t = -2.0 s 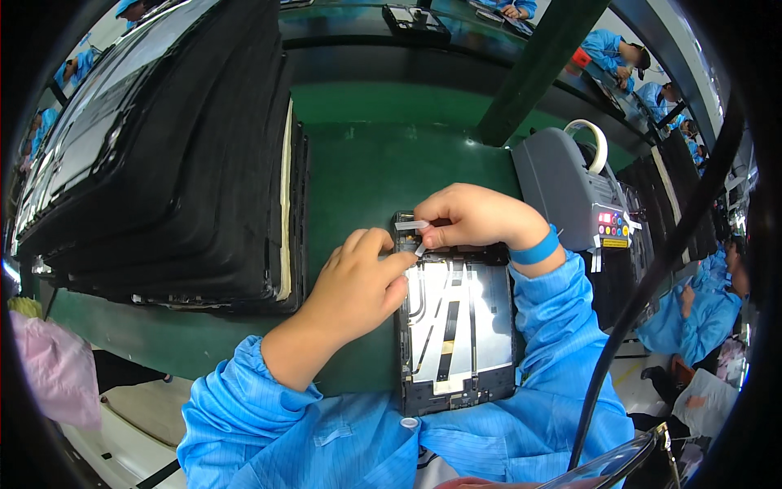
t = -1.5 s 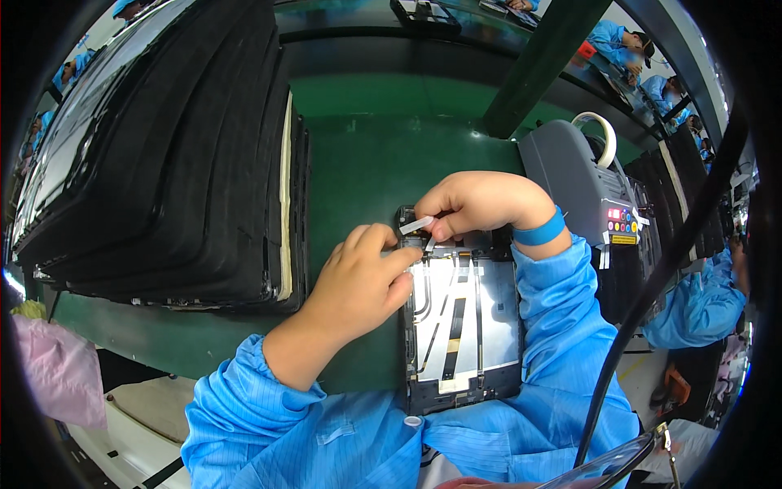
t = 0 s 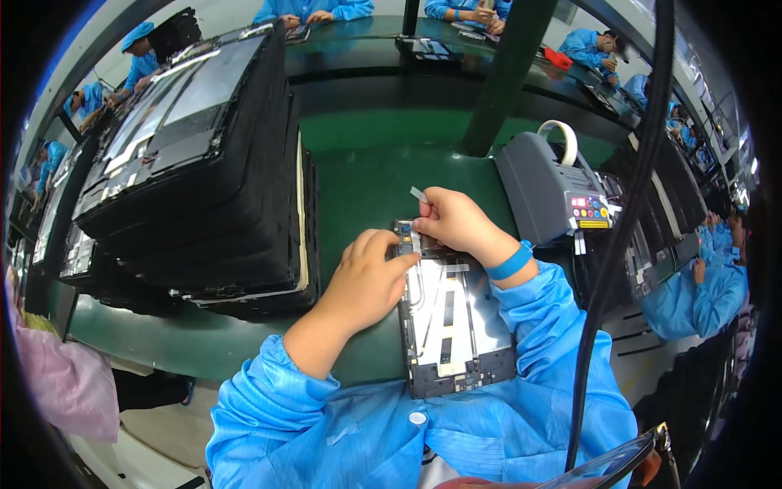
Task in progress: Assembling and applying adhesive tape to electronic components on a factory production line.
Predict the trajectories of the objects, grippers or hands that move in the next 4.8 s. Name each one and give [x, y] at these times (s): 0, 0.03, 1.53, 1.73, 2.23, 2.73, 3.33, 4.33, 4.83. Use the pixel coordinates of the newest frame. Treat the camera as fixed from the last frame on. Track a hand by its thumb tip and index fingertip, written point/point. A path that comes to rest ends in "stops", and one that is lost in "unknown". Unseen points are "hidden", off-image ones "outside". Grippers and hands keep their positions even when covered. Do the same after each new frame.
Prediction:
tablet chassis with silver plate: [452, 313] [451, 314] [415, 336] [417, 336] [414, 336] [414, 338] [415, 338] [479, 288] [158, 45]
short white tape strip: [418, 194] [420, 194] [480, 226] [452, 216] [447, 278] [440, 277] [449, 273] hidden hidden
left hand: [398, 280]/[414, 256] [399, 279]/[414, 255] [433, 305]/[443, 274] [431, 304]/[440, 276] [427, 289]/[438, 276] [421, 280]/[436, 270] [430, 292]/[439, 282] [435, 424]/[413, 350] [108, 171]/[89, 63]
right hand: [417, 223]/[431, 219] [419, 221]/[433, 218] [468, 263]/[465, 243] [443, 269]/[441, 231] [457, 279]/[469, 278] [445, 274]/[457, 274] [454, 262]/[467, 277] [541, 321]/[533, 283] outside/[272, 35]

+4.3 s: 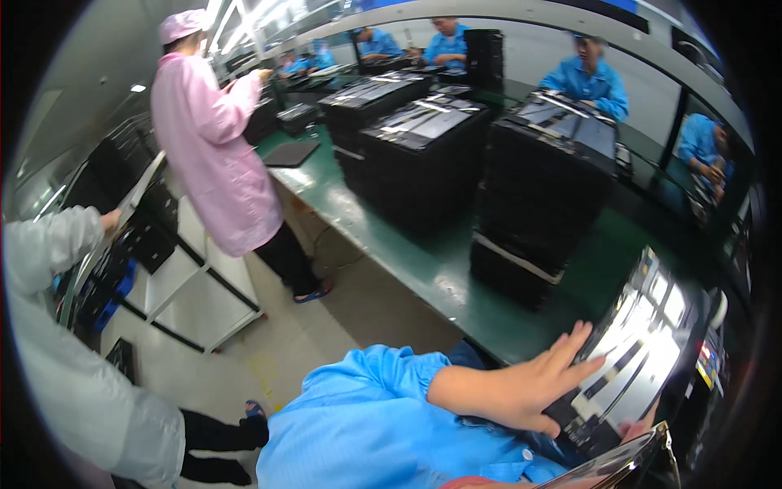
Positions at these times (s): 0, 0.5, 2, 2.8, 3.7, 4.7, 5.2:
tablet chassis with silver plate: [635, 355] [600, 110] [587, 122] stops
tablet chassis with silver plate: hidden hidden [692, 422] hidden [604, 368] [603, 381] [627, 377]
small stack of tablet chassis: hidden hidden [676, 430] [706, 427] [586, 370] [592, 382] hidden
long translucent tape strip: hidden hidden hidden hidden [691, 387] [680, 392] [647, 377]
left hand: [547, 430]/[601, 349] [566, 140]/[550, 68] [677, 440]/[667, 419] unknown
right hand: [639, 419]/[647, 397] [648, 134]/[627, 145] unknown

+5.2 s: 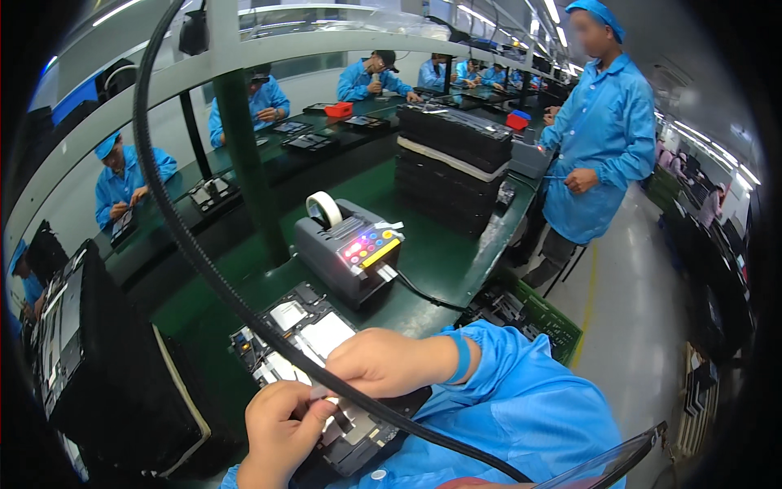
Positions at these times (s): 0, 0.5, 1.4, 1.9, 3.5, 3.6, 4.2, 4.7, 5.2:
long translucent tape strip: [320, 394] [300, 395] [259, 363] [272, 363] [292, 355] [292, 355] [292, 355] [292, 355] hidden
short white tape strip: hidden hidden [305, 333] hidden [267, 349] [267, 349] hidden hidden hidden
short white tape strip: hidden hidden [282, 328] [230, 323] [251, 347] [251, 347] [247, 339] [246, 325] [240, 308]
left hand: [330, 407]/[313, 397] [308, 396]/[290, 400] [252, 384]/[245, 370] [272, 380]/[260, 371] [274, 378]/[259, 360] [274, 378]/[260, 361] [272, 378]/[259, 360] [271, 377]/[263, 358] [271, 375]/[266, 357]
right hand: [333, 398]/[337, 393] [319, 403]/[321, 396] [287, 351]/[279, 336] [256, 344]/[233, 331] [268, 344]/[266, 339] [268, 344]/[266, 339] [271, 346]/[266, 335] [260, 337]/[264, 332] [262, 346]/[262, 319]

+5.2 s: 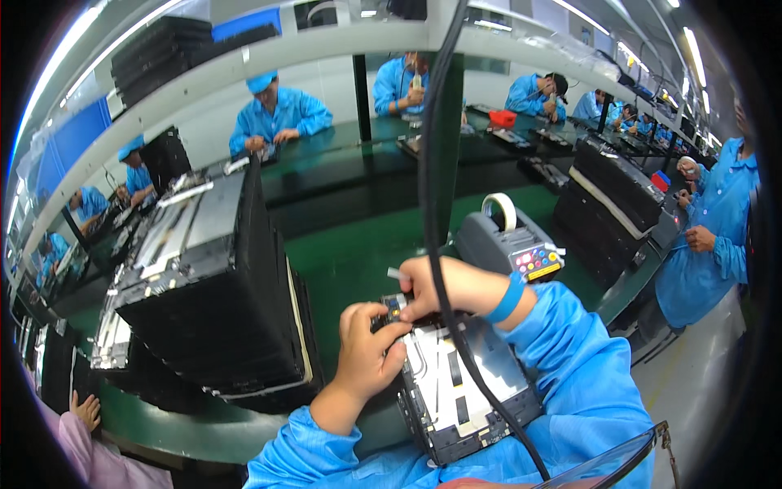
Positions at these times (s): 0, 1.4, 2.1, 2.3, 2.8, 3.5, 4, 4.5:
tablet chassis with silver plate: [458, 373] [454, 371] [441, 381] [437, 382] [440, 379] [438, 381] stops
short white tape strip: [396, 274] [499, 302] [465, 328] [466, 331] [478, 324] [495, 313] [469, 274] [462, 274]
left hand: [402, 347]/[404, 328] [417, 339]/[406, 317] [448, 362]/[451, 316] [438, 345]/[440, 309] [434, 327]/[439, 302] [423, 320]/[422, 316] [421, 317]/[425, 310] [425, 327]/[435, 320]
right hand: [404, 316]/[412, 291] [502, 323]/[490, 307] [470, 357]/[451, 333] [469, 357]/[452, 335] [474, 362]/[462, 337] [488, 350]/[488, 319] [472, 318]/[470, 284] [471, 306]/[472, 275]

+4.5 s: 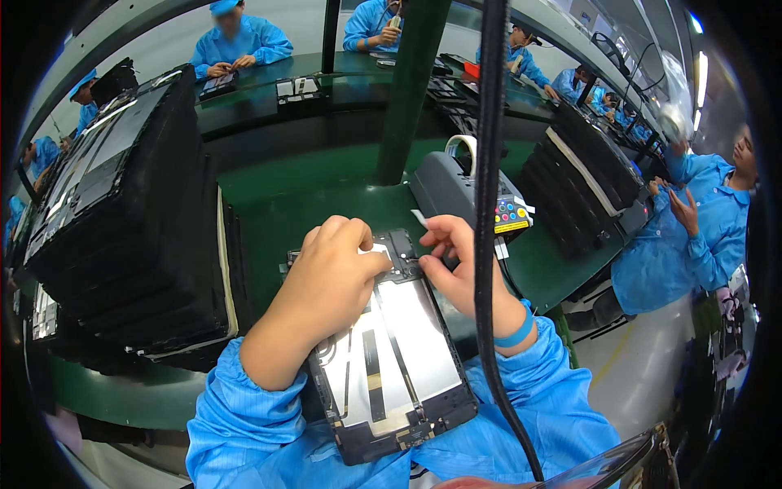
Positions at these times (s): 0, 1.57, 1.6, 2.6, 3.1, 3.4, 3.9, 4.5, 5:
tablet chassis with silver plate: [379, 345] [376, 346] [376, 347] [379, 344] [379, 345] [372, 340] [320, 286] [74, 142] [88, 128]
short white tape strip: [419, 218] [402, 204] [400, 204] [397, 269] [393, 270] [400, 263] hidden hidden hidden
left hand: [371, 277]/[384, 270] [372, 279]/[397, 266] [372, 281]/[395, 267] [390, 265]/[392, 257] [372, 290]/[387, 274] [358, 446]/[290, 332] [361, 469]/[127, 263] [47, 226]/[49, 155] [135, 398]/[93, 361]
right hand: [427, 256]/[431, 220] [406, 254]/[402, 212] [404, 255]/[400, 211] [402, 267]/[414, 262] [396, 266]/[429, 274] [479, 326]/[450, 294] [602, 362]/[474, 202] [108, 93]/[130, 91] [469, 270]/[472, 221]

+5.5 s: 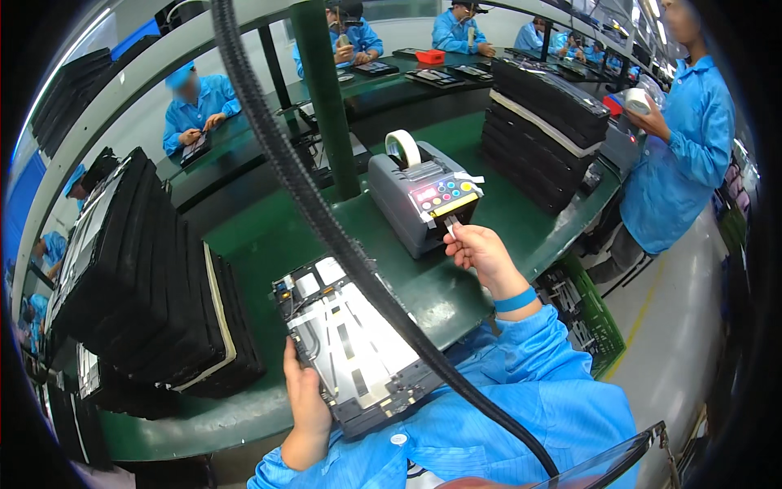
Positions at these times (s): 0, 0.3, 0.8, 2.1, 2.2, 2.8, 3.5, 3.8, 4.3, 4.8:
small stack of tablet chassis: [352, 342] [368, 332] [369, 312] stops
tablet chassis with silver plate: hidden hidden [310, 159] [290, 179] [307, 178] [301, 179] [286, 180] [286, 185] [268, 167] [341, 164]
left hand: [309, 366]/[294, 338] [319, 359]/[302, 332] [300, 209]/[298, 205] [269, 207]/[269, 208] [291, 203]/[288, 206] [288, 192]/[287, 199] [279, 199]/[277, 211] [274, 201]/[269, 210] [252, 198]/[260, 197] [265, 234]/[274, 227]
right hand: [455, 226]/[448, 240] [458, 229]/[452, 243] [463, 230]/[449, 251] [456, 239]/[443, 268] [464, 241]/[450, 268] [472, 278]/[481, 294] [296, 177]/[313, 166] [302, 186]/[319, 182] [278, 159]/[282, 165] [420, 167]/[405, 156]

